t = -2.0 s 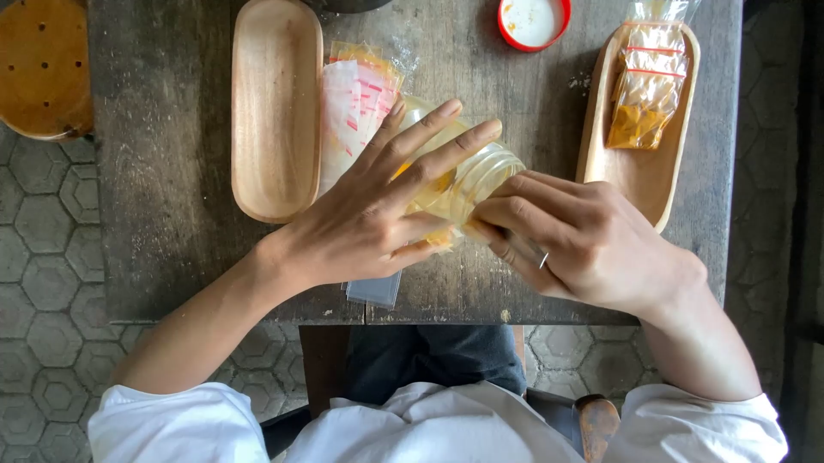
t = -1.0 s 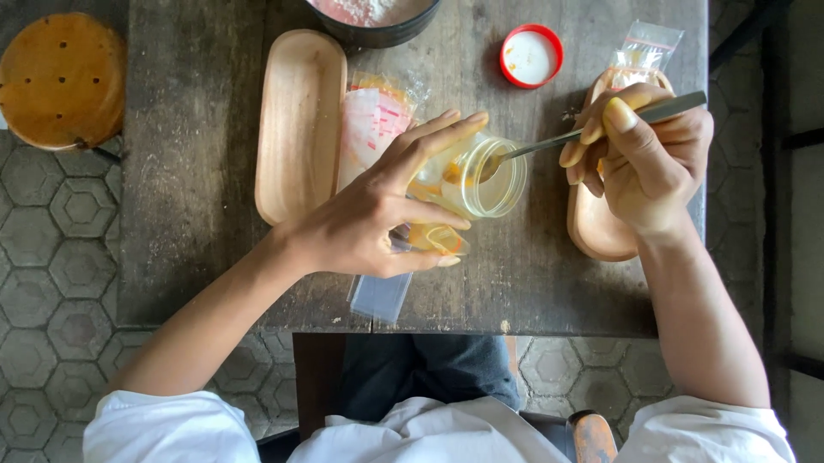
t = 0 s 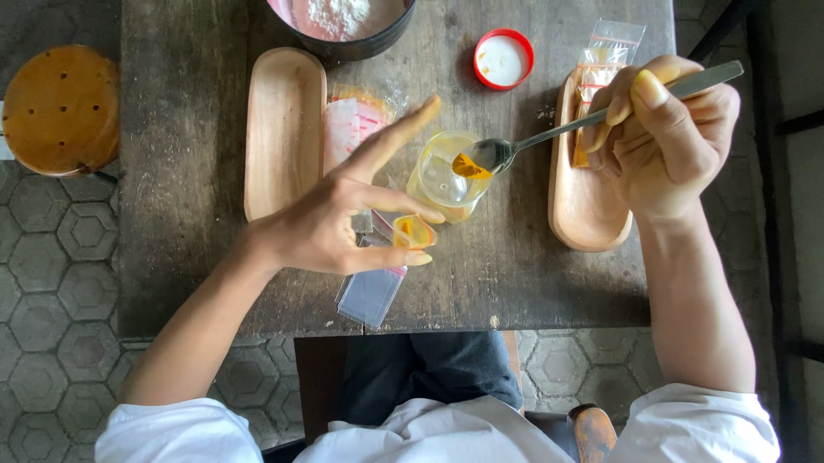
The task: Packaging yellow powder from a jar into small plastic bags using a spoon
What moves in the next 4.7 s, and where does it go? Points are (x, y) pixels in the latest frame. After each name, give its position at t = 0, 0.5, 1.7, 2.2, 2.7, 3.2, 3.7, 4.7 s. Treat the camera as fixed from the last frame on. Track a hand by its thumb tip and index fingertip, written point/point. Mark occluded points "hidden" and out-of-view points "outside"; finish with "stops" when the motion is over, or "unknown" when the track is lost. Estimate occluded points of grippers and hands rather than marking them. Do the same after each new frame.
long metal spoon: (592, 118) (613, 121) (554, 177) (542, 192) (509, 226) (450, 262) (477, 250) (522, 195)
small zip bag with yellow powder: (412, 231) (384, 195) (387, 233) (386, 234) (385, 224) (370, 217) (379, 206) (395, 207)
left hand: (423, 256)/(443, 227) (402, 228)/(417, 176) (430, 261)/(433, 187) (430, 260)/(435, 191) (428, 251)/(421, 169) (420, 243)/(401, 158) (416, 228)/(409, 153) (426, 228)/(424, 158)
right hand: (643, 77)/(619, 120) (688, 78)/(663, 115) (597, 150)/(578, 176) (578, 174)/(554, 192) (529, 232)/(513, 220) (474, 289)/(461, 262) (506, 321)/(478, 242) (562, 177)/(513, 184)

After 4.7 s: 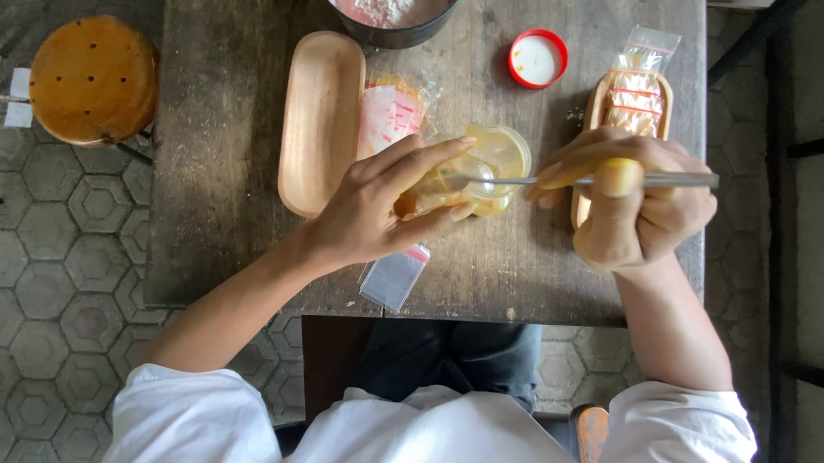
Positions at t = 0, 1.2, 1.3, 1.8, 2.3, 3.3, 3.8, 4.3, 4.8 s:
long metal spoon: (566, 181) (578, 173) (583, 171) (598, 163) (588, 189) (601, 171) (633, 143) (613, 127) (539, 154)
small zip bag with yellow powder: (431, 190) (433, 172) (434, 170) (429, 168) (428, 174) (439, 184) (442, 190) (408, 160) (443, 170)
left hand: (459, 213)/(464, 144) (459, 186)/(468, 147) (456, 184)/(470, 151) (453, 175)/(465, 161) (454, 179)/(466, 151) (461, 200)/(472, 146) (468, 218)/(471, 156) (460, 207)/(454, 150) (485, 217)/(491, 116)
right hand: (613, 163)/(554, 172) (655, 150)/(615, 222) (663, 142)/(586, 182) (695, 145)/(611, 172) (663, 182)/(596, 211) (685, 150)/(609, 176) (750, 97)/(676, 186) (659, 85)/(583, 142) (535, 131)/(536, 152)

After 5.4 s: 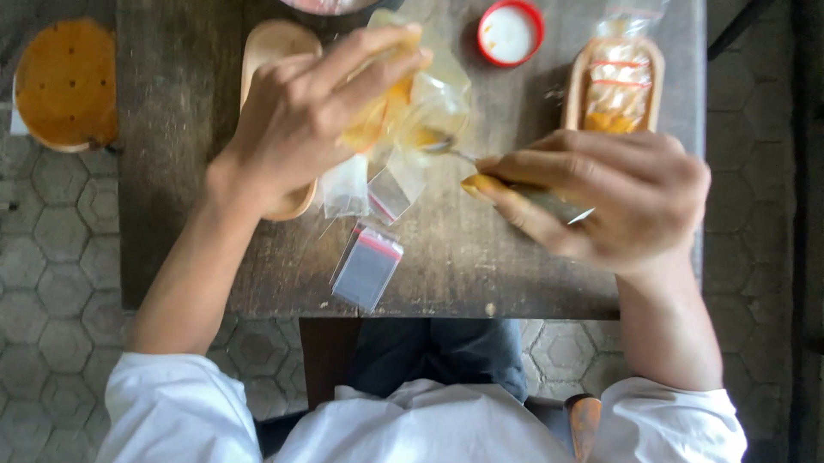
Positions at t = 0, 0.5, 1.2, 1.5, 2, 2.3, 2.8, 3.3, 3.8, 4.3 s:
clear plastic jar: (418, 90) (412, 86) (407, 76) (402, 75) (398, 67) (394, 74) (384, 73) (395, 62) (395, 64) (426, 98)
long metal spoon: (496, 172) (453, 158) (425, 148) (420, 150) (422, 137) (427, 136) (431, 125) (443, 107) (489, 91) (565, 77)
small zip bag with yellow powder: (377, 116) (355, 140) (349, 129) (350, 135) (350, 123) (353, 145) (336, 133) (354, 119) (349, 100) (360, 112)
left hand: (366, 69)/(417, 51) (353, 63)/(405, 58) (373, 62)/(395, 54) (354, 48)/(394, 58) (340, 43)/(381, 33) (361, 58)/(395, 60) (380, 63)/(333, 63) (319, 52)/(353, 30) (422, 103)/(356, 18) (440, 158)/(398, 62)
right hand: (479, 188)/(504, 172) (442, 176)/(453, 163) (430, 183)/(432, 164) (425, 189)/(422, 169) (426, 171)/(423, 149) (433, 168)/(430, 145) (436, 159)/(430, 139) (459, 133)/(452, 120) (522, 91)/(500, 89) (646, 40)/(608, 112)

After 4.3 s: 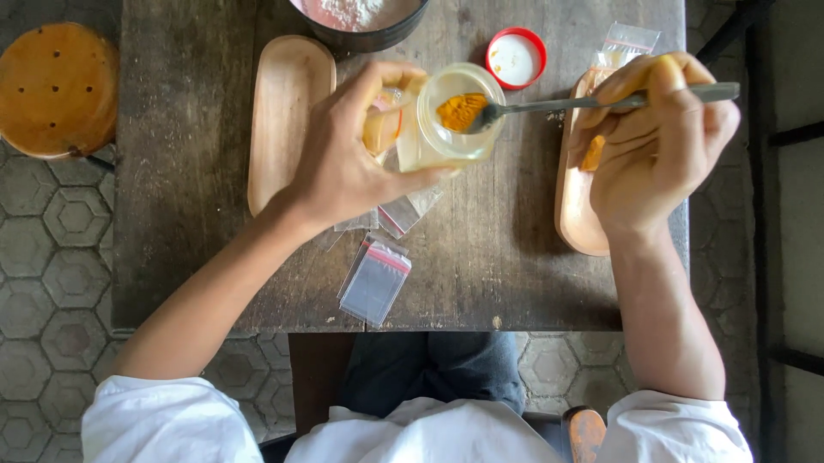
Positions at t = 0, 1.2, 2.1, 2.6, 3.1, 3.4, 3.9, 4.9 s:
clear plastic jar: (451, 118) (482, 224) stops
long metal spoon: (579, 103) (629, 136) (628, 134) (630, 133) (641, 130) (654, 128) (626, 128) (544, 249)
small zip bag with yellow powder: (382, 130) (435, 203) (423, 166) (433, 179) (434, 183) (442, 187) (431, 198) (438, 188)
left hand: (458, 174)/(422, 84) (473, 280)/(486, 167) (441, 205)/(465, 125) (447, 219)/(475, 141) (455, 219)/(475, 154) (461, 225)/(474, 161) (466, 236)/(473, 159) (480, 221)/(464, 135)
right hand: (655, 73)/(618, 135) (711, 49)/(670, 116) (707, 45)/(670, 106) (707, 45)/(673, 106) (724, 41)/(684, 105) (753, 46)/(703, 108) (736, 53)/(662, 123) (625, 316)/(578, 273)

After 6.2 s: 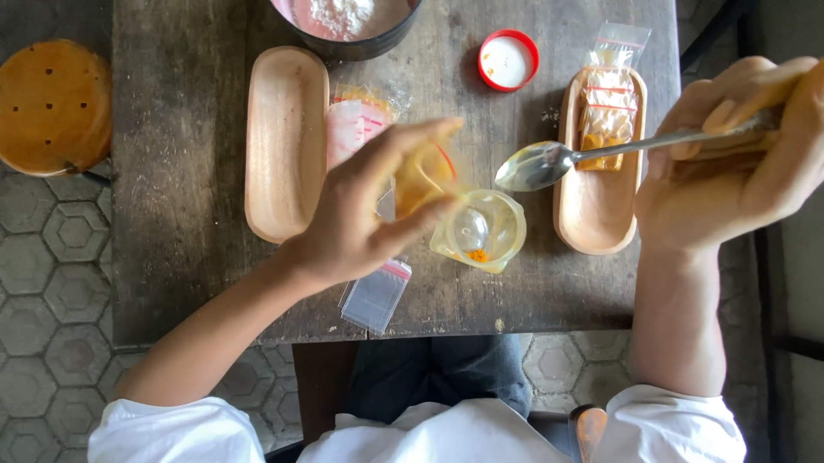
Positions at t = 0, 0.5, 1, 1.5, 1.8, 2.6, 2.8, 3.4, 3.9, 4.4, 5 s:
clear plastic jar: (479, 229) (479, 229) (464, 167) (417, 93) (416, 93) (425, 108) (425, 112) (428, 103) (437, 121) (461, 161) (457, 151)
long metal spoon: (650, 143) (556, 181) (535, 181) (483, 179) (474, 172) (483, 190) (473, 169) (486, 160) (549, 137) (600, 138) (617, 122)
small zip bag with yellow powder: (424, 180) (413, 188) (390, 182) (340, 162) (355, 157) (344, 174) (345, 183) (360, 175) (373, 143) (396, 167) (388, 162)
left hand: (455, 204)/(451, 129) (444, 283)/(466, 158) (427, 200)/(451, 123) (335, 76)/(395, 92) (350, 80)/(407, 77) (410, 123)/(415, 129) (405, 126)/(415, 140) (402, 114)/(404, 100) (434, 169)/(403, 80) (457, 218)/(439, 123) (451, 203)/(433, 112)
right hand: (819, 88)/(730, 132) (578, 121)/(535, 181) (529, 178)/(529, 177) (485, 210)/(482, 181) (484, 205)/(475, 186) (492, 225)/(482, 191) (486, 216)/(484, 194) (510, 189)/(486, 180) (608, 128)/(579, 184) (714, 72)/(630, 149) (727, 54)/(659, 124)

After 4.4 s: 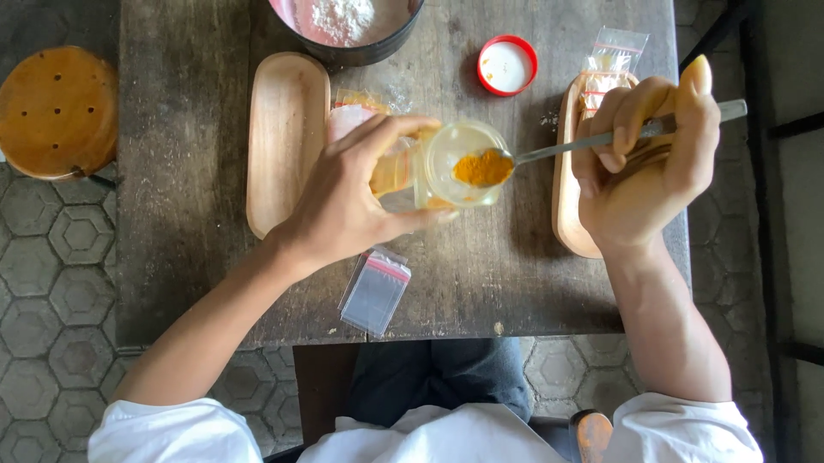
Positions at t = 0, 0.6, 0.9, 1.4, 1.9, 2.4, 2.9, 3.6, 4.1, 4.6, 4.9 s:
clear plastic jar: (457, 165) (453, 154) (477, 211) (477, 224) stops
long metal spoon: (592, 141) (611, 126) (608, 133) (616, 146) (612, 144) (621, 144) (623, 146) (555, 153) (463, 248) (538, 209) (524, 186)
small zip bag with yellow powder: (393, 170) (385, 165) (413, 201) (402, 190) (405, 185) (417, 209) (424, 210) (435, 196) (410, 187) (410, 188) (417, 187)
left hand: (454, 221)/(436, 126) (447, 205)/(429, 116) (460, 260)/(462, 167) (448, 282)/(455, 147) (433, 233)/(450, 147) (451, 257)/(465, 172) (459, 241)/(459, 159) (461, 227)/(446, 148) (456, 210)/(424, 122) (451, 214)/(425, 127) (455, 217)/(434, 133)
right hand: (703, 75)/(623, 152) (716, 59)/(652, 127) (709, 60)/(648, 134) (696, 62)/(657, 144) (693, 60)/(654, 139) (710, 58)/(669, 134) (719, 67)/(666, 144) (625, 84)/(580, 159) (483, 286)/(484, 275) (634, 250)/(574, 250) (622, 146)/(582, 211)

